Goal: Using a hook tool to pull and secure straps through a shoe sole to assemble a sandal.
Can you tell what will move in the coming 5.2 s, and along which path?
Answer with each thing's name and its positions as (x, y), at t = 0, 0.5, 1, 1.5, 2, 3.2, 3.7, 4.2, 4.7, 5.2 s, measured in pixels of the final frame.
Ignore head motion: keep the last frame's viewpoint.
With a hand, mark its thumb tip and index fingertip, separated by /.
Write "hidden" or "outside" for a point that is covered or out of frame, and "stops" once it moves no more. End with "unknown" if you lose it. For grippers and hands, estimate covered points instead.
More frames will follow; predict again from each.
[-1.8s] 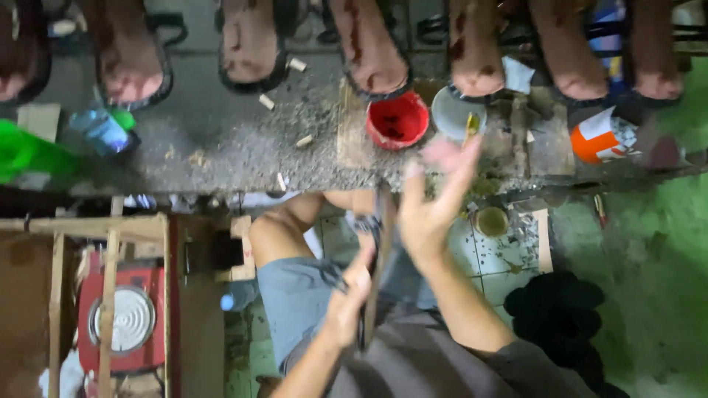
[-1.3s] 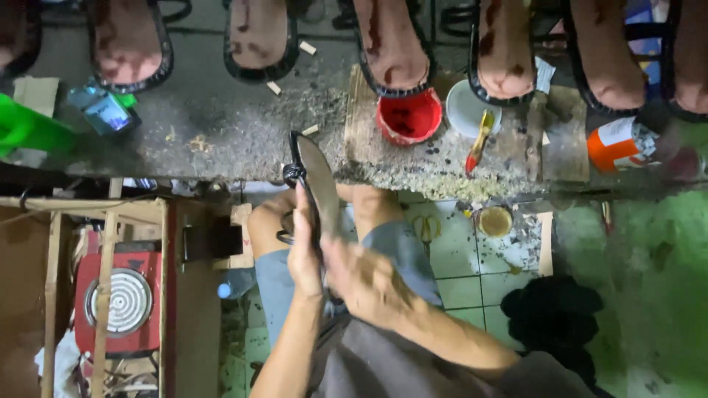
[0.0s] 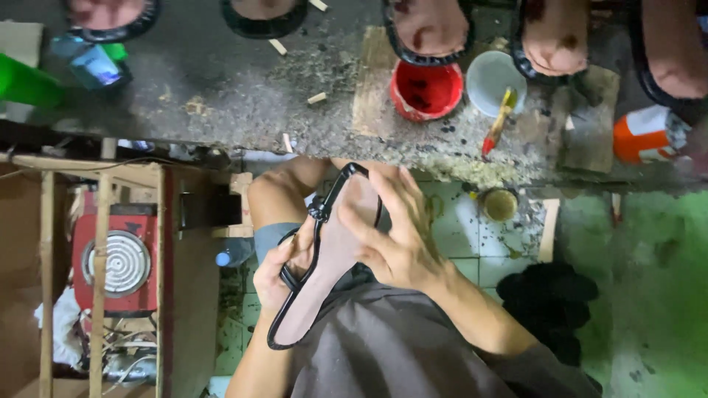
black strappy sandal with tan sole: (327, 256) (326, 277) (329, 276) (325, 262) (307, 257) (322, 268) (322, 271) (327, 267) (329, 269) (326, 260)
left hand: (288, 243)/(322, 202) (291, 264)/(331, 222) (304, 271)/(338, 225) (298, 257)/(322, 221) (260, 227)/(309, 196) (288, 249)/(327, 213) (291, 248)/(331, 216) (294, 247)/(327, 215) (298, 244)/(338, 214) (284, 224)/(331, 197)
right hand: (355, 259)/(337, 213) (366, 264)/(347, 234) (367, 252)/(354, 223) (396, 170)/(391, 132) (440, 106)/(428, 119) (359, 279)/(334, 235) (356, 262)/(336, 233) (360, 253)/(339, 225) (358, 278)/(341, 248) (362, 258)/(349, 229)

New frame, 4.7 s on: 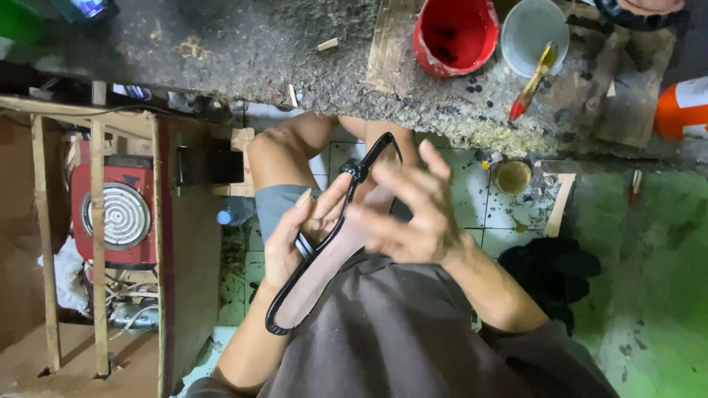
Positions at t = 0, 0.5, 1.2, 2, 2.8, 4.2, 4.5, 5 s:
black strappy sandal with tan sole: (334, 238) (331, 228) (332, 208) (343, 202) (346, 175) (350, 177) (339, 179) (342, 175)
left hand: (302, 210)/(347, 179) (287, 187)/(340, 160) (285, 188)/(330, 159) (300, 187)/(338, 149) (296, 183)/(332, 140) (302, 177)/(340, 142) (295, 168)/(327, 138) (317, 179)/(331, 135)
right hand: (366, 249)/(349, 217) (371, 229)/(358, 196) (419, 131)/(400, 103) (357, 227)/(341, 188) (350, 234)/(338, 204) (354, 249)/(333, 220) (353, 210)/(340, 183) (349, 222)/(347, 176)

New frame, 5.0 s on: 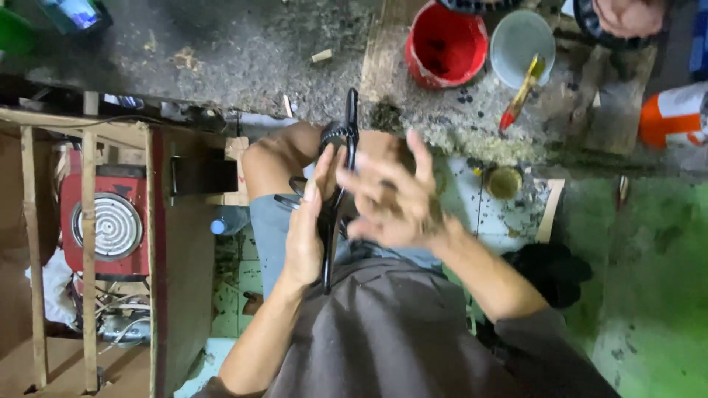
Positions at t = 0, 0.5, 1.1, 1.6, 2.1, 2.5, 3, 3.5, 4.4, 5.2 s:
black strappy sandal with tan sole: (340, 188) (325, 181) (347, 162) (349, 163) (330, 172) (326, 163) (345, 163) (332, 164) (348, 156) (355, 182)
left hand: (315, 192)/(329, 150) (276, 170)/(313, 148) (294, 183)/(321, 139) (304, 190)/(333, 143) (280, 177)/(308, 143) (250, 181)/(301, 142) (264, 200)/(305, 138) (254, 189)/(295, 136) (269, 191)/(304, 126) (268, 232)/(317, 150)
right hand: (346, 234)/(345, 190) (453, 48)/(481, 15) (341, 263)/(321, 226) (337, 254)/(323, 221) (384, 161)/(376, 126) (480, 55)/(460, 91) (349, 232)/(330, 193) (386, 177)/(368, 144) (349, 291)/(316, 244) (354, 283)/(331, 245)

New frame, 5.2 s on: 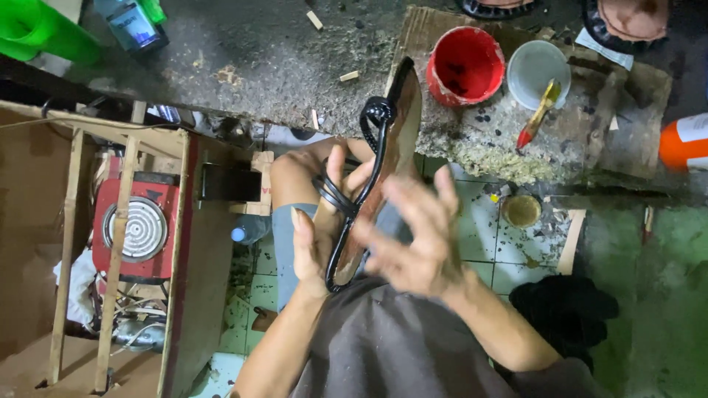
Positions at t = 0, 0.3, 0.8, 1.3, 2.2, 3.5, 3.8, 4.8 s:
black strappy sandal with tan sole: (374, 177) (380, 185) (379, 196) (373, 184) (346, 155) (374, 200) (372, 229) (380, 241)
left hand: (291, 219)/(339, 149) (300, 228)/(341, 160) (297, 235)/(340, 171) (296, 213)/(340, 160) (275, 162)/(327, 135) (301, 194)/(356, 164) (325, 190)/(377, 180) (379, 186)/(414, 209)
right hand: (370, 274)/(349, 235) (367, 275)/(355, 235) (363, 316)/(343, 279) (367, 298)/(339, 261) (469, 93)/(459, 62) (354, 301)/(328, 260) (356, 290)/(332, 246) (372, 283)/(347, 245)

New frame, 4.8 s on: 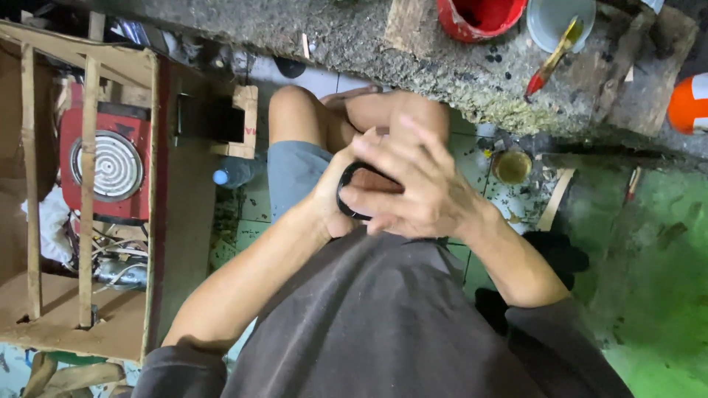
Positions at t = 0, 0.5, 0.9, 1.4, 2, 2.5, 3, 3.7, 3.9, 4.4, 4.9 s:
black strappy sandal with tan sole: (376, 190) (403, 207) (407, 205) (404, 104) (389, 100) (343, 123) (344, 107) (297, 159) (329, 172) (354, 196) (356, 202)
left hand: (380, 130)/(415, 158) (390, 137)/(419, 175) (391, 125)/(430, 150) (318, 153)/(348, 79) (308, 146)/(346, 67) (267, 87)/(337, 84) (320, 131)/(303, 108) (260, 122)/(277, 115) (298, 138)/(331, 92) (320, 178)/(320, 201) (331, 183)/(323, 207)
right hand: (367, 232)/(343, 191) (381, 221)/(356, 177) (387, 209)/(358, 164) (387, 213)/(385, 157) (367, 259)/(339, 224) (440, 148)/(469, 102) (420, 143)/(424, 145) (517, 9)/(488, 30) (476, 127)/(427, 129) (387, 197)/(371, 152) (411, 184)/(395, 135)

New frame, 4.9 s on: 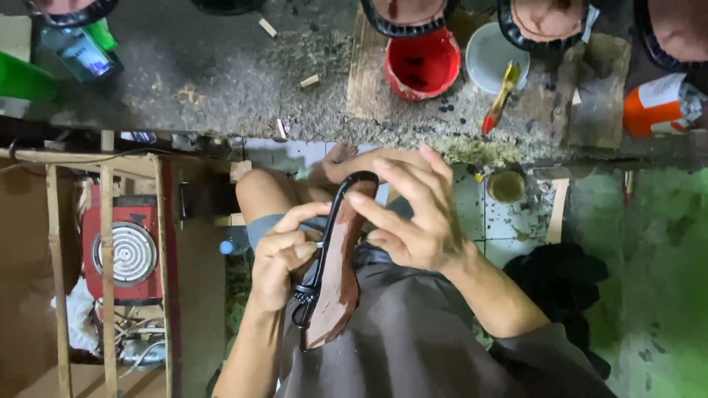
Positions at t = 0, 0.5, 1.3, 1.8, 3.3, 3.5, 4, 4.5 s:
black strappy sandal with tan sole: (335, 261) (338, 267) (339, 261) (339, 257) (339, 250) (339, 251) (339, 250) (344, 236)
left hand: (308, 248)/(307, 270) (314, 247)/(308, 271) (320, 243)/(324, 263) (321, 240)/(321, 262) (334, 235)/(325, 260) (336, 236)/(332, 253) (323, 197)/(333, 201) (299, 226)/(305, 235)
right hand: (371, 243)/(350, 203) (371, 235)/(358, 200) (365, 238)/(351, 202) (360, 249)/(343, 223) (374, 271)/(351, 238) (394, 174)/(383, 179) (394, 173)/(382, 172) (396, 180)/(398, 184)

